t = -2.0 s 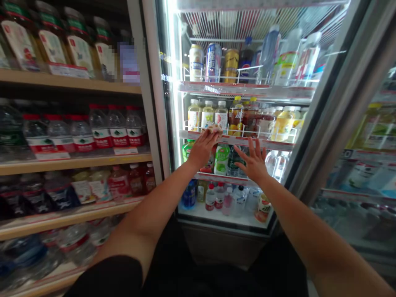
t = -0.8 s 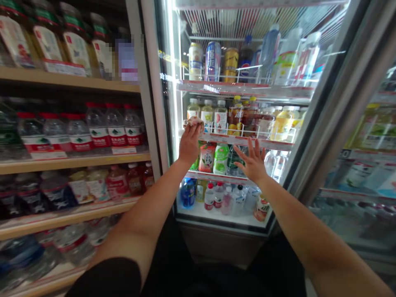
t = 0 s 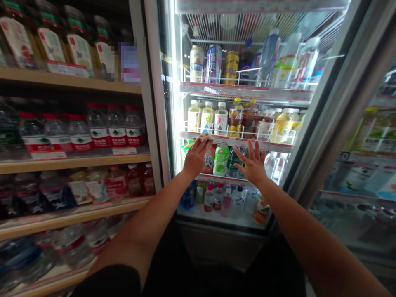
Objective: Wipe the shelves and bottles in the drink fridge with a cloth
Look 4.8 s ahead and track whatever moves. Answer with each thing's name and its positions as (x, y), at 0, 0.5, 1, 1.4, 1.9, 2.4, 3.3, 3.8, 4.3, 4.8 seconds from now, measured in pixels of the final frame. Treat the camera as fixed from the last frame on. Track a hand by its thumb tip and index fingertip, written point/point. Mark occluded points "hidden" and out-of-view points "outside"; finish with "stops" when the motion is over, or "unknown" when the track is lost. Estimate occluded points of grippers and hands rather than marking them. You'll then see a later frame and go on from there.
small pale patterned cloth: (206, 139) (216, 144) (222, 139) (222, 143) (219, 159) (225, 139) (219, 128) (206, 123) (202, 119) (209, 123)
left hand: (203, 152)/(210, 142) (210, 158)/(220, 148) (225, 153)/(229, 142) (218, 160)/(220, 143) (203, 156)/(205, 144) stops
right hand: (236, 164)/(234, 148) (237, 164)/(234, 149) (229, 160)/(222, 144) (221, 166)/(217, 147) (223, 169)/(216, 161) (231, 149)/(220, 140) (223, 142)/(213, 132) (210, 137)/(202, 128) (207, 132)/(197, 119) (212, 136)/(204, 126)

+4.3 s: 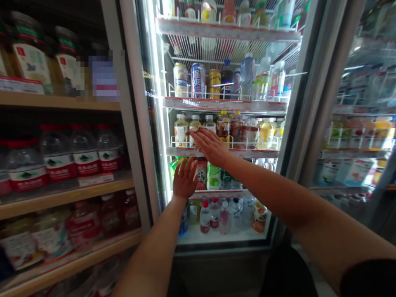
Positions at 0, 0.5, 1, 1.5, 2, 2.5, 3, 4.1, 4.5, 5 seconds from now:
small pale patterned cloth: (195, 134) (202, 137) (216, 135) (219, 139) (222, 141) (222, 144) (224, 142) (223, 146) (223, 145) (225, 143)
right hand: (201, 147)/(189, 135) (206, 150)/(197, 141) (217, 148)/(211, 138) (222, 152)/(215, 142) (224, 154)/(217, 145) (224, 157)/(217, 148) (226, 155)/(220, 145) (226, 160)/(218, 150) (226, 158)/(219, 149) (227, 157)/(220, 148)

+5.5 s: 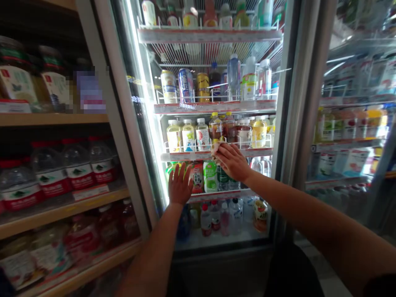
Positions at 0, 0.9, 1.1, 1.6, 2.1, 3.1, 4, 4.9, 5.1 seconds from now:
small pale patterned cloth: (215, 148) (215, 151) (215, 151) (218, 150) (211, 152) (221, 150) (242, 156) (215, 140) (215, 144)
left hand: (191, 179)/(191, 166) (191, 178)/(191, 166) (191, 178)/(191, 166) (191, 178)/(191, 166) (194, 180)/(192, 167) (223, 174)/(230, 160) (235, 161)/(244, 153) (215, 150)/(222, 139) (211, 155)/(222, 145)
right hand: (221, 162)/(212, 154) (220, 162)/(212, 154) (220, 164)/(212, 156) (223, 162)/(215, 155) (216, 166)/(208, 157) (229, 163)/(223, 152) (239, 162)/(242, 142) (239, 164)/(244, 149) (239, 165)/(244, 151)

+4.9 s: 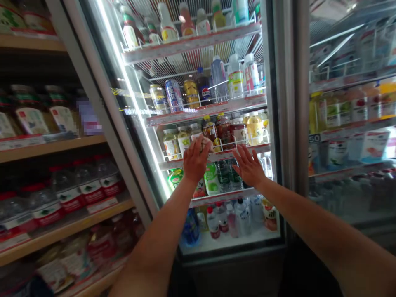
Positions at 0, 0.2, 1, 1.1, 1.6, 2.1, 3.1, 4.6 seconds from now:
small pale patterned cloth: (205, 144) (206, 149) (196, 139) (190, 140) (190, 144) (185, 151) (181, 150) (178, 138)
left hand: (206, 154)/(211, 143) (204, 160)/(212, 149) (193, 153)/(201, 140) (190, 152)/(197, 138) (190, 159)/(195, 144) (186, 163)/(192, 148) (184, 162)/(189, 147) (179, 149)/(185, 135)

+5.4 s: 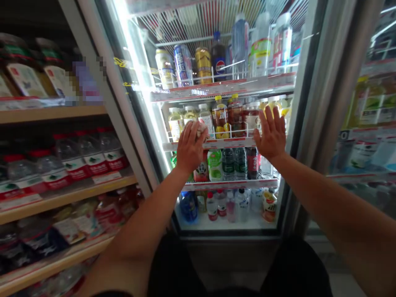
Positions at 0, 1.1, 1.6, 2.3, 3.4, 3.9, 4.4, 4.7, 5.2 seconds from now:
small pale patterned cloth: (200, 130) (211, 159) (223, 153) (216, 168) (175, 169) (173, 177) (198, 182) (203, 176) (218, 176)
left hand: (201, 145)/(209, 131) (210, 168)/(220, 158) (222, 165)/(232, 155) (214, 178)/(222, 166) (179, 179)/(178, 164) (178, 186)/(175, 172) (197, 191)/(201, 180) (203, 186)/(208, 174) (216, 185)/(223, 174)
right hand: (255, 131)/(261, 108) (257, 133)/(261, 112) (258, 134)/(260, 113) (259, 135)/(261, 115) stops

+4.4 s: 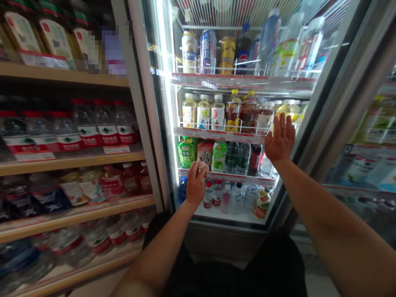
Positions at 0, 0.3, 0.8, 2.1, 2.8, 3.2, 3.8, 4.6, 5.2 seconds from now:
small pale patterned cloth: (202, 169) (208, 164) (222, 165) (221, 151) (215, 142) (204, 145) (200, 135) (222, 146) (232, 150)
left hand: (200, 177)/(206, 167) (207, 173)/(214, 163) (219, 174)/(228, 165) (220, 158)/(228, 151) (213, 148)/(219, 140) (203, 151)/(209, 141) (203, 142)/(204, 129) (221, 154)/(229, 145) (230, 159)/(239, 151)

